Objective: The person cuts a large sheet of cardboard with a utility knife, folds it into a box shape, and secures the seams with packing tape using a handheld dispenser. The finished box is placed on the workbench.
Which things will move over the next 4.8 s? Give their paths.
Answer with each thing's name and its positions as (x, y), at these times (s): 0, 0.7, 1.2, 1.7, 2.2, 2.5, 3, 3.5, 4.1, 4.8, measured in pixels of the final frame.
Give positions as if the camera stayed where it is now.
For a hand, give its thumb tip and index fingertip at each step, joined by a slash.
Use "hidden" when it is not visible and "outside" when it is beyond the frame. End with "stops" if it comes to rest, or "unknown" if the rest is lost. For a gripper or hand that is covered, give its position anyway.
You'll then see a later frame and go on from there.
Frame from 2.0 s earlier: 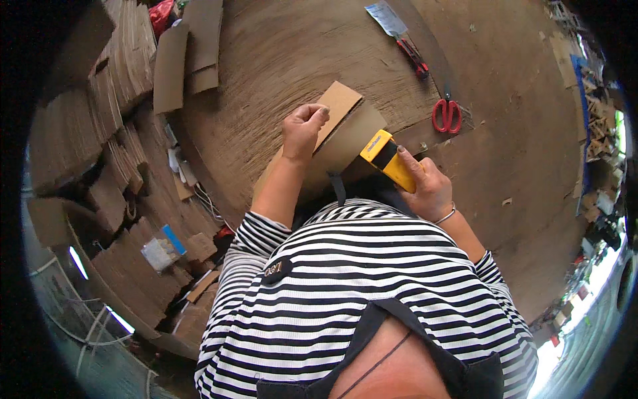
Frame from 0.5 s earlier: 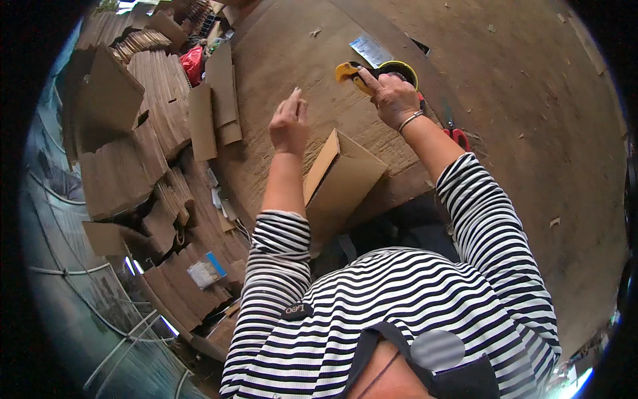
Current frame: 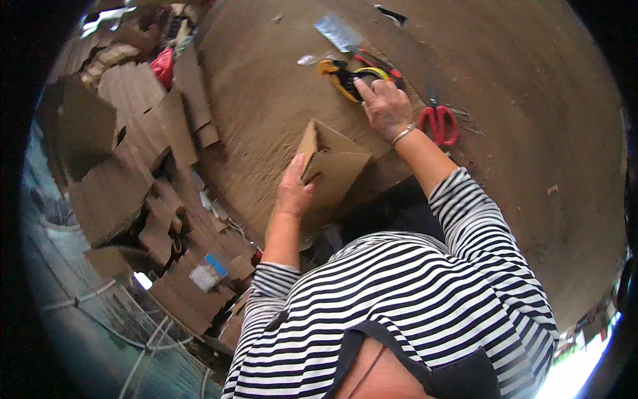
folded brown cardboard box: (323, 175) (328, 181) (328, 183) (327, 180) (325, 180) (308, 179) (296, 193) (293, 200) stops
red and black utility knife: (384, 68) (365, 60) (388, 62) (385, 176) (382, 206) (351, 209) (291, 205) (290, 206) (290, 230) (289, 210)
left hand: (314, 179)/(304, 153) (322, 191)/(308, 166) (322, 192)/(309, 167) (325, 186)/(311, 162) (308, 200)/(295, 180) (291, 206)/(278, 190) (292, 210)/(278, 192) (296, 198)/(281, 181) stops
right hand: (370, 99)/(356, 82) (369, 62)/(375, 57) (382, 60)/(390, 53) (391, 189)/(376, 161) (383, 215)/(386, 177) (360, 217)/(357, 186) (308, 207)/(303, 185) (307, 207)/(304, 186) (305, 226)/(304, 220) (307, 210)/(300, 190)

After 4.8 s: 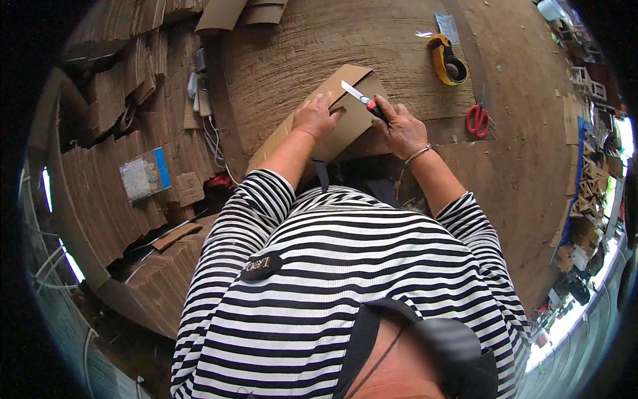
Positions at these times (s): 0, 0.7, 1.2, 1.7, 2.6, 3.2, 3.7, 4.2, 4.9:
folded brown cardboard box: (321, 120) (322, 119) (321, 119) (322, 119) (320, 121) (318, 122) (311, 128) (322, 130) (318, 133)
red and black utility knife: (371, 105) (361, 102) (374, 99) (391, 96) (386, 98) (372, 97) (364, 72) (380, 57) (402, 69)
left hand: (342, 111)/(327, 92) (342, 113)/(328, 93) (336, 117)/(326, 95) (334, 122)/(325, 97) (334, 120)/(326, 96) (335, 121)/(326, 97) (339, 126)/(328, 102) (338, 106)/(335, 97) (255, 152)/(255, 156)
right hand: (375, 120)/(378, 99) (369, 117)/(368, 97) (386, 110)/(378, 88) (400, 105)/(396, 86) (393, 111)/(397, 96) (384, 108)/(386, 93) (360, 89)/(373, 72) (370, 68)/(385, 70) (391, 75)/(400, 85)

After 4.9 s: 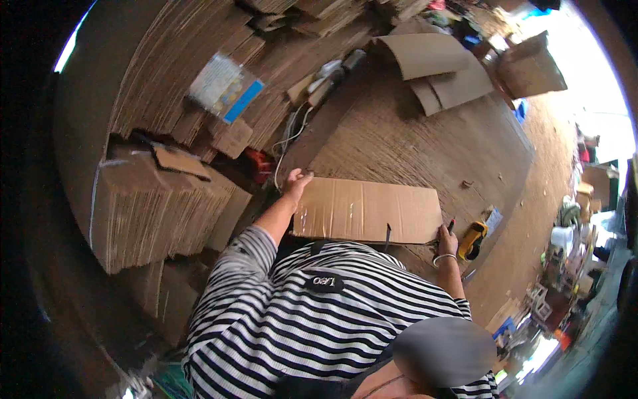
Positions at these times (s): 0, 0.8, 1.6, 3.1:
folded brown cardboard box: (367, 210) (385, 192) stops
red and black utility knife: (451, 226) (430, 219) (429, 216) (433, 215)
left hand: (312, 172)/(303, 169) (345, 182)/(338, 172) (368, 195)/(369, 168) (370, 196)/(372, 170)
right hand: (442, 223)/(439, 233) (425, 218)/(421, 219) (423, 224)/(431, 224) (428, 222)/(433, 226)

